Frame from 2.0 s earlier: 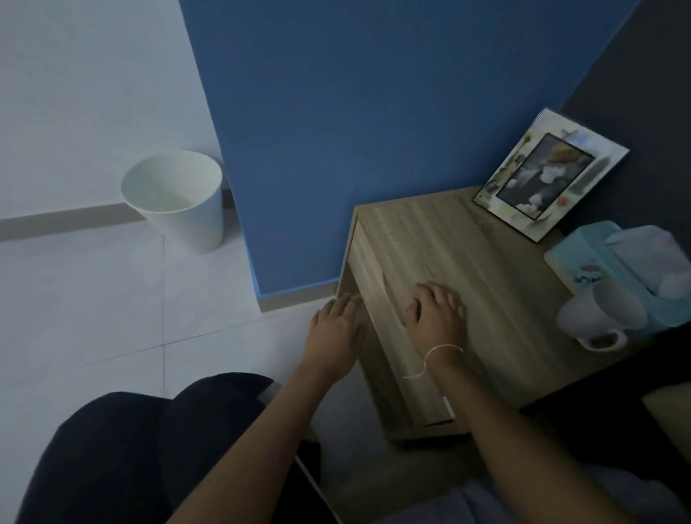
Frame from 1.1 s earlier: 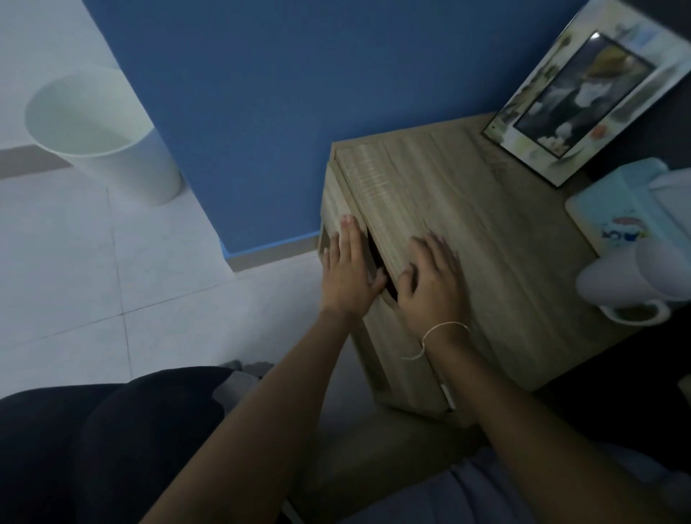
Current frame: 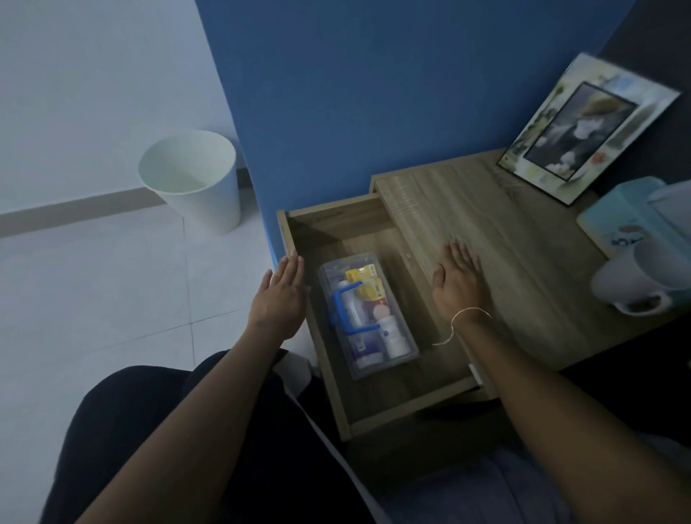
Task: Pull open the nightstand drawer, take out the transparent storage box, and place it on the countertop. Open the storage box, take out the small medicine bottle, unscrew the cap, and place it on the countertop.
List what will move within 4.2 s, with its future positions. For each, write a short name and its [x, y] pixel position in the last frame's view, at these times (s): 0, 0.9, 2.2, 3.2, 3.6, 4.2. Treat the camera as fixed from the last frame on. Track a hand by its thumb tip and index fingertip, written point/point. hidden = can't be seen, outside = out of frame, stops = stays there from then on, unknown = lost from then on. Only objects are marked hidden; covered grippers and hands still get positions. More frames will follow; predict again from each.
transparent storage box with blue handle: [367, 314] [367, 314] [369, 306] [443, 226] [470, 227] [475, 206]
left hand: [306, 284]/[300, 254] [335, 281]/[326, 252] [366, 262]/[347, 250] [419, 168]/[393, 164] [450, 187]/[415, 179] [451, 207]/[455, 177]
right hand: [442, 268]/[448, 243] [442, 273]/[438, 260] [366, 331]/[412, 315] [460, 245]/[500, 223] [491, 228]/[520, 221] [478, 239]/[511, 212]

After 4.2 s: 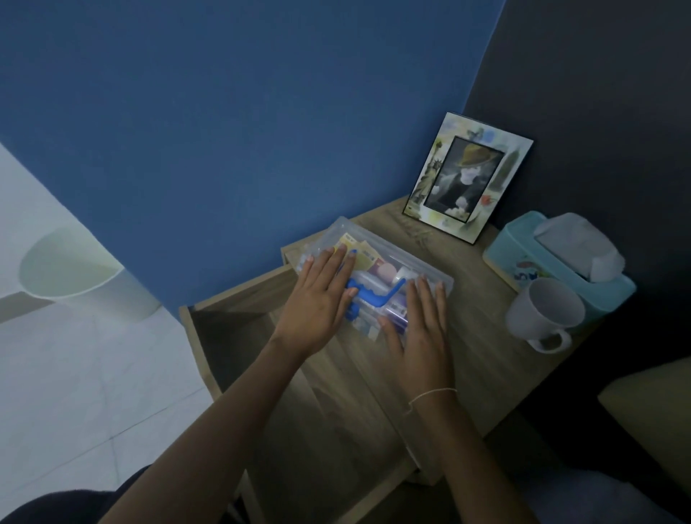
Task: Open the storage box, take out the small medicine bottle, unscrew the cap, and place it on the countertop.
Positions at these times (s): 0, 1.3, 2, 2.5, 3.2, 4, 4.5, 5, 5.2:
transparent storage box with blue handle: [375, 281] [374, 239] [374, 240] [373, 240] [379, 242] stops
pink bottle cap: [387, 272] [387, 272] [387, 272] [387, 272] [387, 272] [387, 272] [387, 272] [389, 254] [390, 246]
left hand: [351, 287]/[350, 254] [357, 253]/[348, 260] [355, 254]/[356, 263] [356, 271]/[353, 268] [334, 237]/[318, 205] [344, 257]/[329, 227] [375, 240]/[378, 225] [395, 247]/[386, 238] [393, 243]/[387, 237]
right hand: [384, 315]/[411, 279] [390, 277]/[404, 244] [392, 278]/[404, 243] [395, 281]/[403, 246] [440, 229]/[459, 213] [437, 210]/[486, 179] [399, 336]/[411, 312] stops

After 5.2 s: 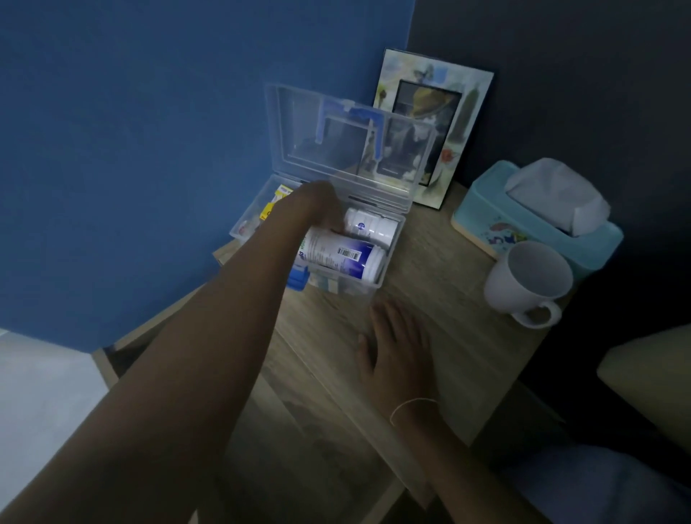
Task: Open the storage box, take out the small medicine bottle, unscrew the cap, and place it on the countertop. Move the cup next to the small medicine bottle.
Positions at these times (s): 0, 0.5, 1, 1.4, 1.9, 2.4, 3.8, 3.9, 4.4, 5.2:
small clear medicine bottle: [331, 219] [333, 219] [343, 408] [361, 477] [387, 463] [402, 447] [416, 408] stops
pink bottle cap: [332, 214] [334, 213] [338, 406] [357, 460] [383, 446] [395, 424] [377, 384] stops
left hand: [345, 226]/[337, 219] [342, 224]/[332, 202] [352, 423]/[353, 385] [367, 487]/[372, 437] [394, 473]/[401, 426] [418, 457]/[395, 416] [380, 416]/[379, 387] [379, 418]/[380, 386] [355, 370]/[345, 333] [344, 358]/[330, 326]
right hand: [364, 338]/[376, 307] [362, 337]/[375, 307] [353, 370]/[332, 377] [369, 439]/[339, 445] [396, 438]/[356, 419] [412, 426]/[379, 416] [405, 423]/[415, 391] [407, 422]/[416, 393] [440, 368]/[469, 335] [480, 289]/[532, 281]

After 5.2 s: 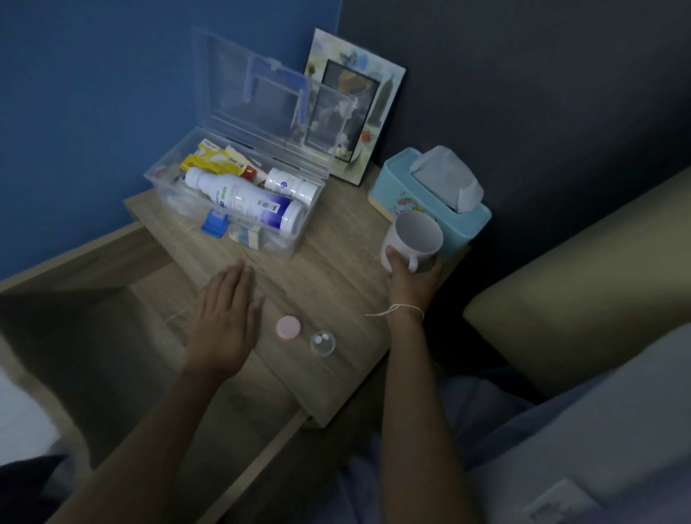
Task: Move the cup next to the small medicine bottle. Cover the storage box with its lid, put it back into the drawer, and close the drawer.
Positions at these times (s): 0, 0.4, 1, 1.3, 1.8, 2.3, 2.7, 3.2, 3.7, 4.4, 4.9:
transparent storage box with blue handle: [246, 184] [246, 184] [246, 184] [246, 184] [246, 184] [249, 178] [246, 183] [247, 187] [245, 188] [242, 191] [235, 193]
white mug: [411, 241] [378, 260] [352, 285] [352, 281] [342, 285] stops
left hand: [259, 300]/[247, 276] [258, 300]/[246, 273] [258, 301]/[247, 273] [259, 302]/[248, 274] [223, 260]/[216, 214] [183, 209]/[166, 163] [179, 228]/[165, 176] [178, 194]/[150, 135] [202, 221]/[185, 162] [224, 240]/[191, 178] [221, 225]/[186, 183]
right hand: [382, 246]/[424, 244] [353, 272]/[389, 259] [333, 314]/[358, 292] [350, 313]/[362, 318] [330, 267]/[363, 234] [308, 131]/[331, 84] [319, 114]/[328, 100] [291, 229]/[269, 180] [280, 223]/[264, 193] [287, 219]/[277, 164] [278, 223]/[276, 168]

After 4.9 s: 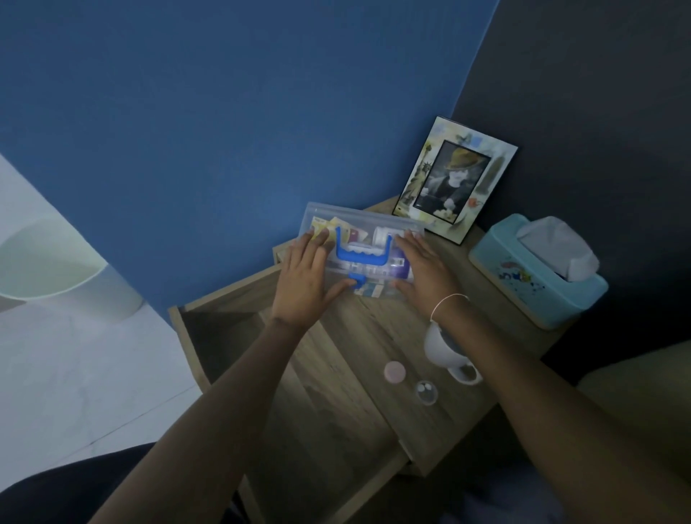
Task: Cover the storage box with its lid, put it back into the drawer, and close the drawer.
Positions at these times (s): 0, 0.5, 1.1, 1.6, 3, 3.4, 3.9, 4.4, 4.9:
transparent storage box with blue handle: [362, 251] [361, 250] [359, 252] [360, 250] [283, 370] [284, 372] [275, 376] stops
left hand: [353, 278]/[329, 243] [354, 286]/[327, 242] [351, 276]/[328, 239] [314, 234]/[312, 230] [268, 337]/[262, 308] [268, 344]/[257, 312] [282, 360]/[276, 326] [279, 364]/[277, 328] [221, 333]/[184, 316]
right hand: [395, 278]/[398, 233] [363, 277]/[394, 243] [372, 268]/[389, 251] [403, 240]/[399, 247] [285, 427]/[327, 377] [285, 425]/[322, 379] [291, 383]/[310, 352] [286, 393]/[307, 359] [323, 295]/[324, 272]

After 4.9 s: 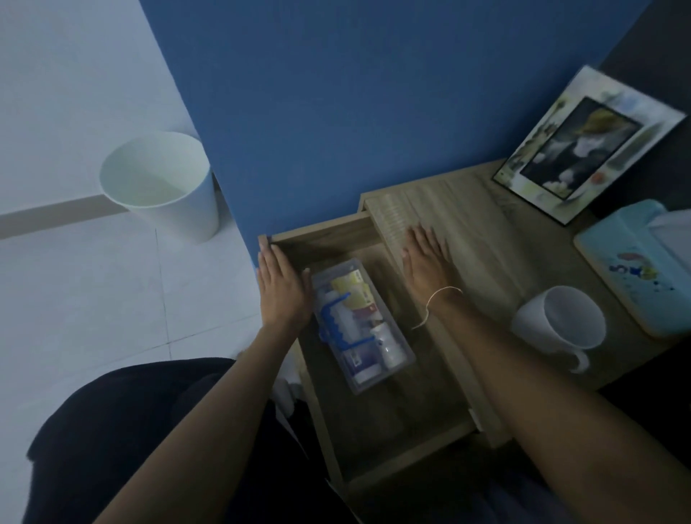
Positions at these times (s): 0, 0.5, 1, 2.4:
wooden nightstand drawer: [367, 346] [367, 339] [388, 334] [406, 310]
left hand: [305, 268]/[273, 246] [304, 274]/[270, 242] [345, 281]/[328, 256] [391, 263]/[393, 233]

